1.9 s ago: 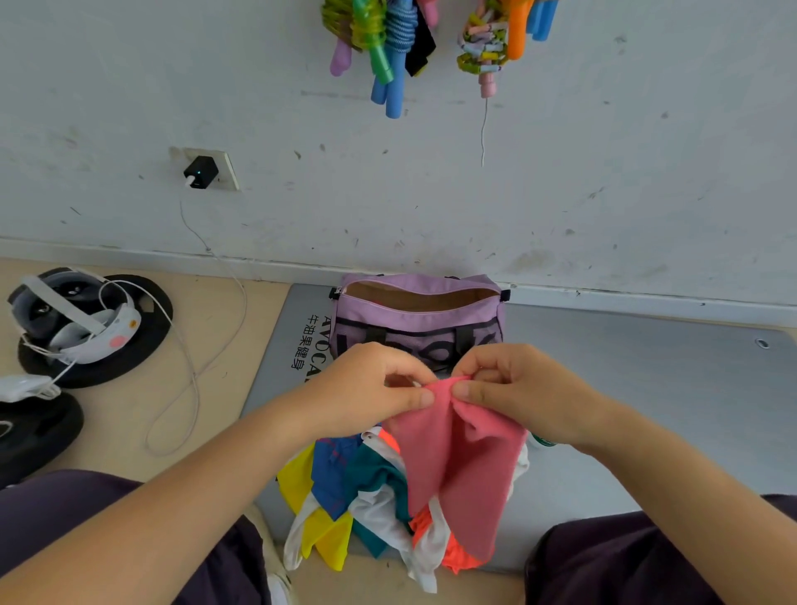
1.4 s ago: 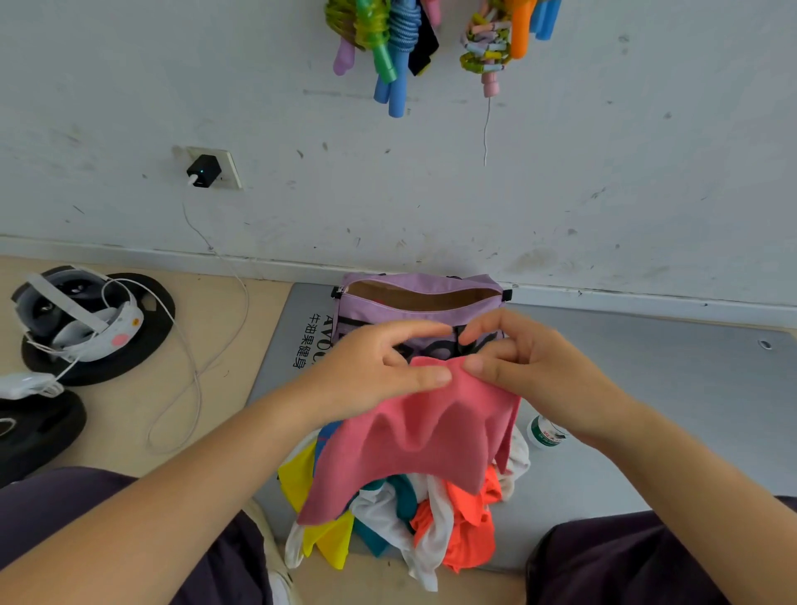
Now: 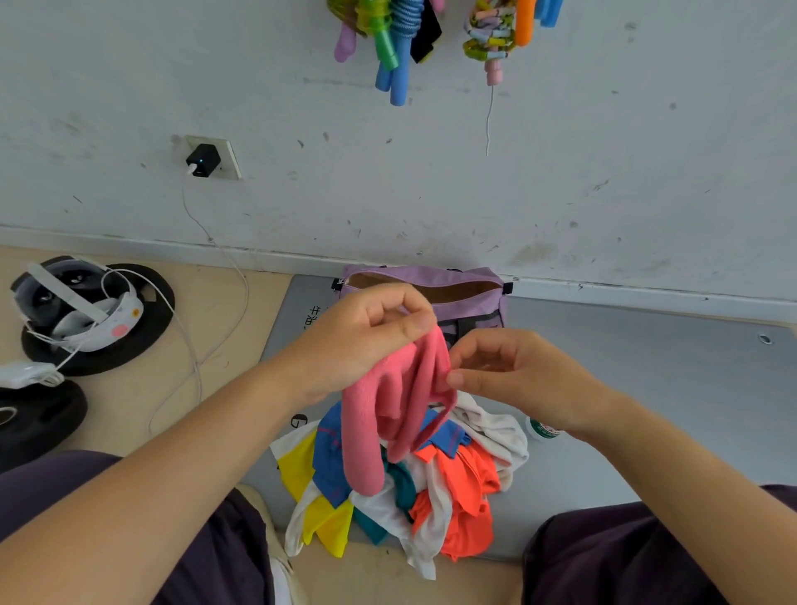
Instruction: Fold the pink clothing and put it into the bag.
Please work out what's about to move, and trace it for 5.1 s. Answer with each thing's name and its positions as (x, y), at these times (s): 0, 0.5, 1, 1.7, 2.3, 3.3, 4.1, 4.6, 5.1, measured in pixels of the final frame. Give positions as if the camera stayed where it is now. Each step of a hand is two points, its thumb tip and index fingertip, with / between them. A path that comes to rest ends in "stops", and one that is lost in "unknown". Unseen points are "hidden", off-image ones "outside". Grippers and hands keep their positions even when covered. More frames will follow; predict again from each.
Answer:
pink cloth: (394, 399) (397, 417) (431, 390) (421, 417) (445, 418) (440, 434) (425, 397) (436, 402) (463, 431)
left hand: (434, 316)/(435, 330) (447, 343)/(445, 356) (444, 332)/(449, 320) (455, 350)/(446, 369) (475, 374)/(462, 379) (443, 376)/(455, 344) (400, 311)/(395, 319) (429, 329)/(430, 331) (452, 342)/(468, 343)
right hand: (446, 381)/(444, 374) (438, 378)/(437, 371) (458, 360)/(451, 357) (459, 361)/(465, 372) (464, 365)/(449, 370) (456, 380)/(450, 380) (469, 373)/(457, 365) (450, 400)/(452, 399) (461, 351)/(472, 348)

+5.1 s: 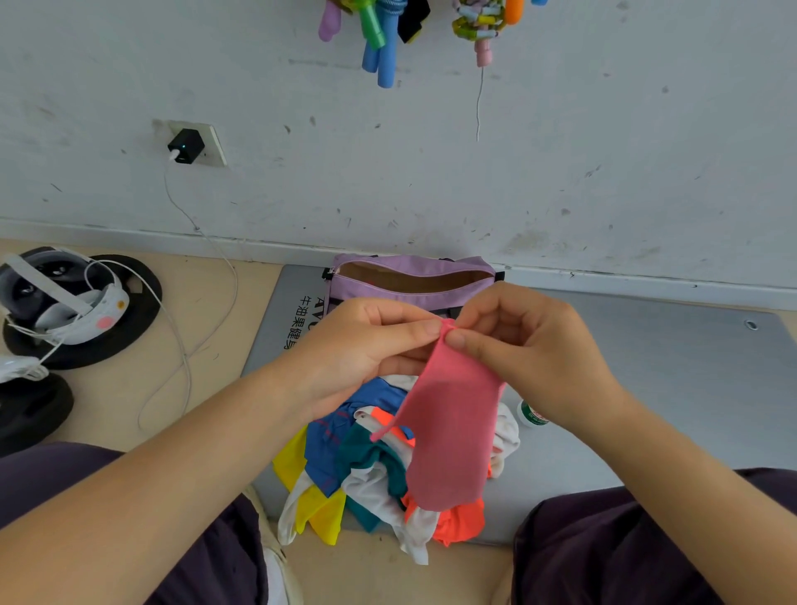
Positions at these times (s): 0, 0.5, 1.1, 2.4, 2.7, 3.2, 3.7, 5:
pink cloth: (451, 418) (441, 407) (425, 400) (427, 338) (417, 418) (416, 382) (411, 415) (424, 392)
left hand: (439, 329)/(455, 329) (448, 353)/(456, 344) (401, 301)/(403, 298) (336, 274)/(339, 289) (457, 363)/(455, 331) (425, 314)/(418, 336) (435, 334)/(435, 347) (441, 333)/(432, 342)
right hand: (448, 338)/(460, 334) (457, 354)/(462, 335) (446, 384)/(447, 382) (518, 312)/(520, 313) (452, 348)/(455, 349) (470, 338)/(470, 327) (479, 345)/(463, 314) (453, 342)/(460, 344)

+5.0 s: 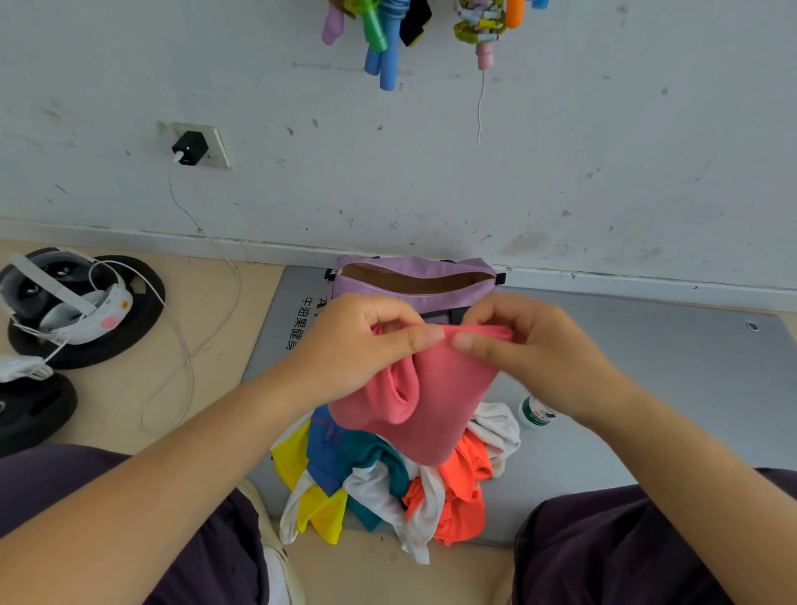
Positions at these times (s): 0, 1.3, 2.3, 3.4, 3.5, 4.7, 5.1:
pink cloth: (426, 389) (395, 398) (426, 379) (441, 348) (436, 337) (441, 367) (476, 381)
left hand: (443, 331)/(434, 341) (421, 322)/(419, 315) (418, 319)/(416, 310) (412, 300)/(428, 296) (401, 288)/(418, 287) (404, 299)/(398, 297) (438, 337)/(451, 326)
right hand: (454, 340)/(462, 343) (444, 363)/(428, 346) (505, 335)/(501, 332) (512, 284)/(477, 300) (493, 308)/(469, 305) (497, 303)/(497, 307) (528, 264)/(518, 271)

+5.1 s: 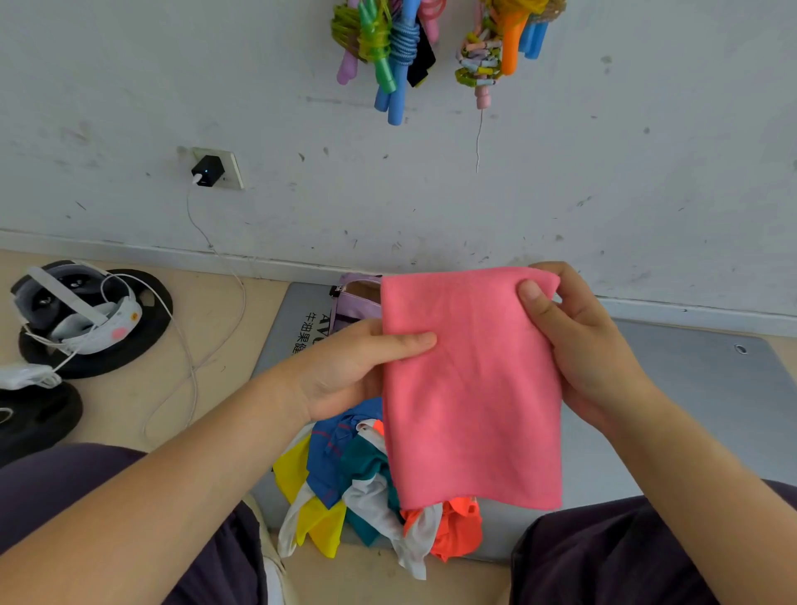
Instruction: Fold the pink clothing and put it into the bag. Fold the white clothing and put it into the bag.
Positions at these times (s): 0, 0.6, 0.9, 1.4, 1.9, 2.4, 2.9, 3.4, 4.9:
pink cloth: (473, 387) (448, 346) (437, 358) (463, 310) (432, 296) (441, 249) (399, 303) (394, 315) (400, 318)
white cloth: (498, 443) (498, 443) (498, 443) (498, 443) (498, 443) (498, 443) (498, 443) (498, 443) (465, 396)
blue shirt: (336, 449) (336, 449) (336, 449) (336, 449) (336, 449) (336, 449) (336, 449) (336, 449) (411, 393)
purple duffel bag: (359, 303) (359, 303) (359, 303) (359, 303) (359, 303) (409, 296) (397, 294) (388, 285) (413, 320)
left hand: (439, 346)/(451, 336) (427, 344)/(424, 301) (413, 348)/(403, 334) (419, 293)/(420, 308) (436, 303)/(434, 297) (398, 314)/(386, 298) (387, 330)/(382, 329) (386, 328)/(383, 325) (439, 336)/(427, 356)
right hand: (519, 282)/(511, 288) (468, 346)/(470, 305) (476, 367)/(470, 350) (469, 321)/(498, 338) (429, 299)/(422, 308) (443, 261)/(453, 256) (416, 313)/(414, 309) (400, 318)/(411, 320) (444, 340)/(442, 344)

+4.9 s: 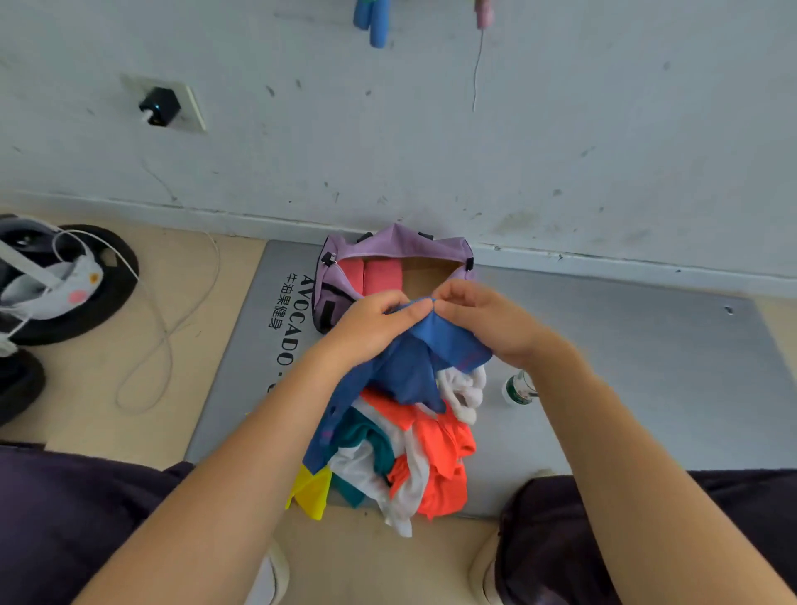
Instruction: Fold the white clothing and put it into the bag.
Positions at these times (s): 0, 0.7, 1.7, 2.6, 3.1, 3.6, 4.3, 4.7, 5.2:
white cloth: (463, 389) (460, 401) (458, 386) (429, 409) (427, 403) (396, 365) (409, 344) (410, 377) (425, 390)
blue shirt: (396, 368) (335, 516) stops
left hand: (427, 303)/(414, 324) (410, 305)/(413, 324) (409, 321)/(394, 343) (446, 337)/(423, 355) (442, 322)/(452, 309) (358, 246)/(359, 257) (368, 282)/(366, 274) (417, 335)/(423, 281) (404, 322)/(409, 322)
right hand: (434, 308)/(431, 311) (465, 301)/(453, 285) (448, 344)/(458, 354) (427, 336)/(427, 349) (441, 331)/(429, 350) (448, 337)/(437, 353) (459, 309)/(455, 327) (436, 341)/(411, 299) (440, 335)/(446, 343)

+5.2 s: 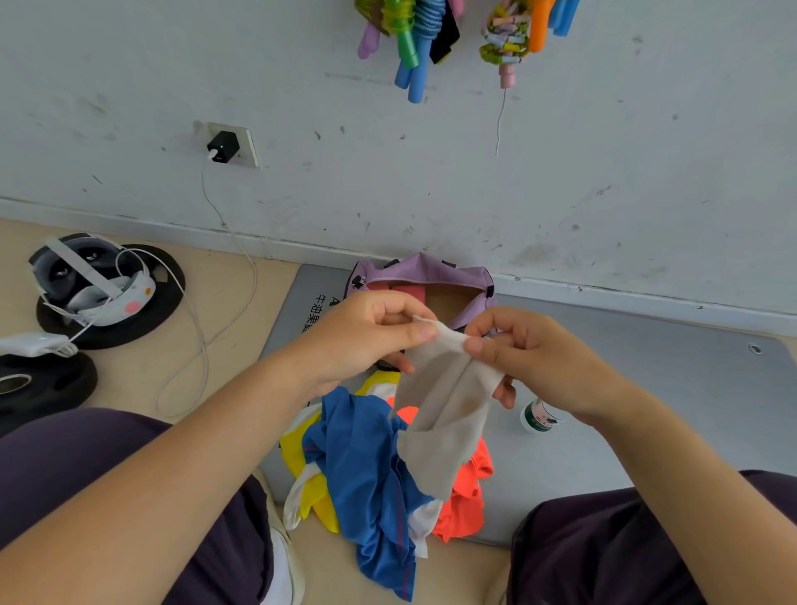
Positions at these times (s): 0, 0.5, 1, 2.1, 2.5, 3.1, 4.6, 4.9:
white cloth: (446, 402) (415, 397) (433, 403) (448, 424) (438, 399) (431, 385) (459, 350) (458, 382)
left hand: (432, 330)/(437, 331) (429, 317)/(424, 324) (436, 312)/(436, 321) (468, 351)/(474, 344) (410, 305)/(420, 303) (391, 290)/(398, 294) (365, 301)/(344, 311) (364, 298)/(347, 300)
right hand: (464, 343)/(469, 351) (463, 351)/(453, 349) (450, 347)/(438, 346) (459, 361)/(457, 333) (463, 372)/(470, 377) (487, 350)/(501, 359) (536, 299)/(570, 318) (560, 277)/(580, 299)

